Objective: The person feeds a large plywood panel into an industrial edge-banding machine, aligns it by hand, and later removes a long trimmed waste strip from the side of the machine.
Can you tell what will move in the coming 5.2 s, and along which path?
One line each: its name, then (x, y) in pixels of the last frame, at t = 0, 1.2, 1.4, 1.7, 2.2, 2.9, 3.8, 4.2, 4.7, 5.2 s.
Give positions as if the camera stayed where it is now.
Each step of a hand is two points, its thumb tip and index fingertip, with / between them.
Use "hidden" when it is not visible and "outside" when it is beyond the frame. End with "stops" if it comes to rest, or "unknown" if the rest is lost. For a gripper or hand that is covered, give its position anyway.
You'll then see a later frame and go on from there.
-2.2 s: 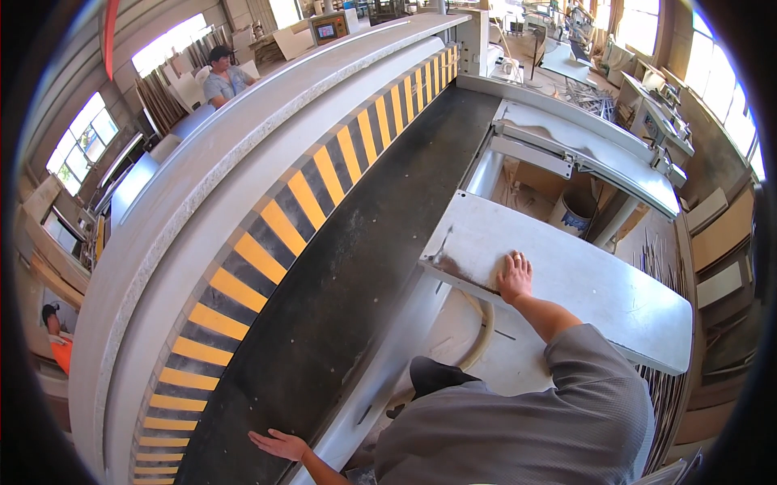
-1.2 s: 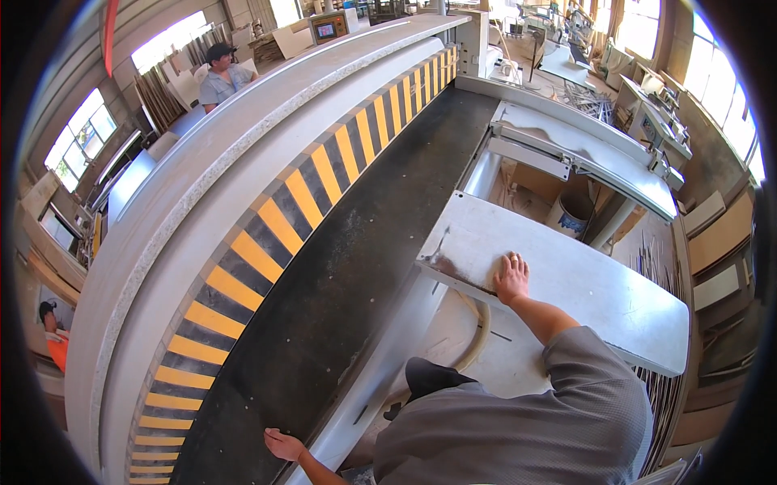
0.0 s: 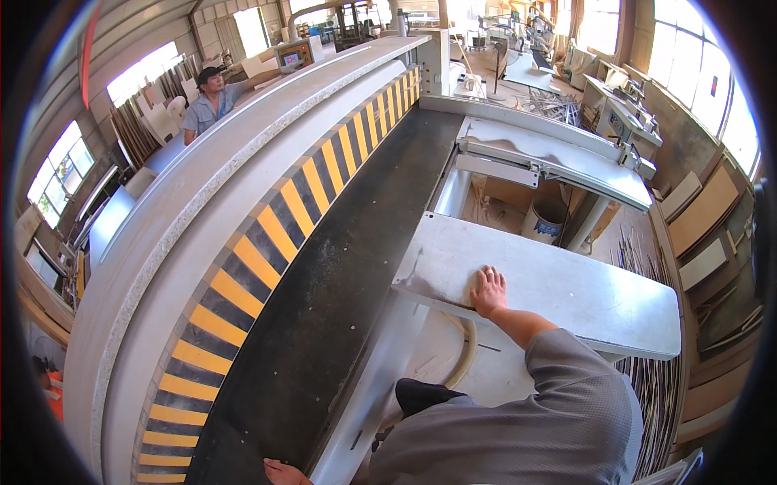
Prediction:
left hand: (265, 458)/(271, 460) (255, 467)/(252, 463) (255, 459)/(263, 462) (249, 459)/(259, 464) (247, 457)/(259, 464) (256, 449)/(251, 463) (265, 432)/(264, 439) (264, 427)/(262, 433) (265, 431)/(263, 437) (264, 436)/(264, 442)

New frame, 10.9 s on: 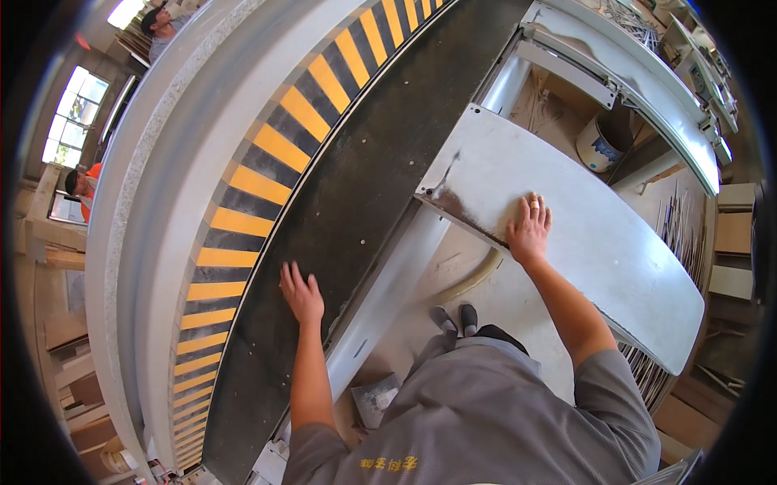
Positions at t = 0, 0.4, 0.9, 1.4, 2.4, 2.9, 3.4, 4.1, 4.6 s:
large dark plywood panel with yellow TRX print: hidden (311, 203) (372, 156) (507, 209) (455, 205) (461, 217) (452, 228) (349, 357) (314, 426)
left hand: (309, 277)/(292, 264) (355, 242)/(329, 228) (364, 310)/(375, 300) outside (419, 439)/(422, 428) (396, 443)/(401, 432) (389, 451)/(394, 440) (401, 459)/(406, 446) (403, 454)/(417, 446)
right hand: (514, 222)/(526, 198) (514, 224)/(526, 198) (525, 233)/(534, 206) (568, 285)/(569, 268) (518, 366)/(510, 362) (524, 365)/(517, 357) (523, 371)/(515, 362) (520, 355)/(521, 360) (499, 324)/(489, 308)

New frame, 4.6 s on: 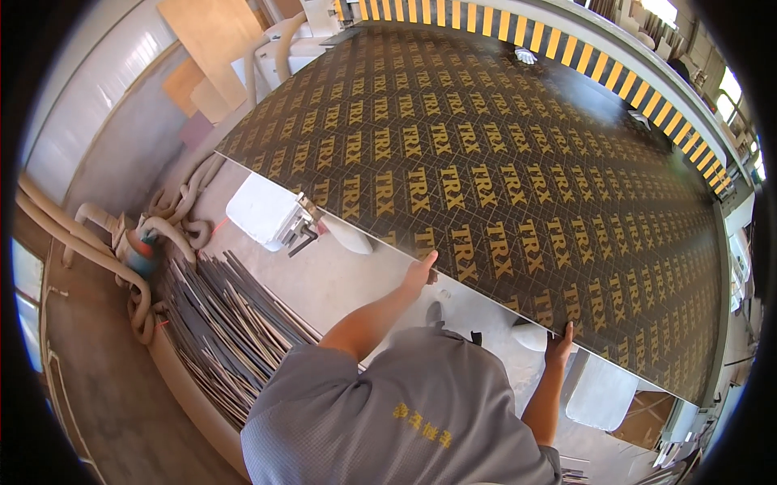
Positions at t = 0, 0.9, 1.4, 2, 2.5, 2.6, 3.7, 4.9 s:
large dark plywood panel with yellow TRX print: (467, 170) (472, 175) (493, 168) (538, 168) (542, 173) (542, 173) stops

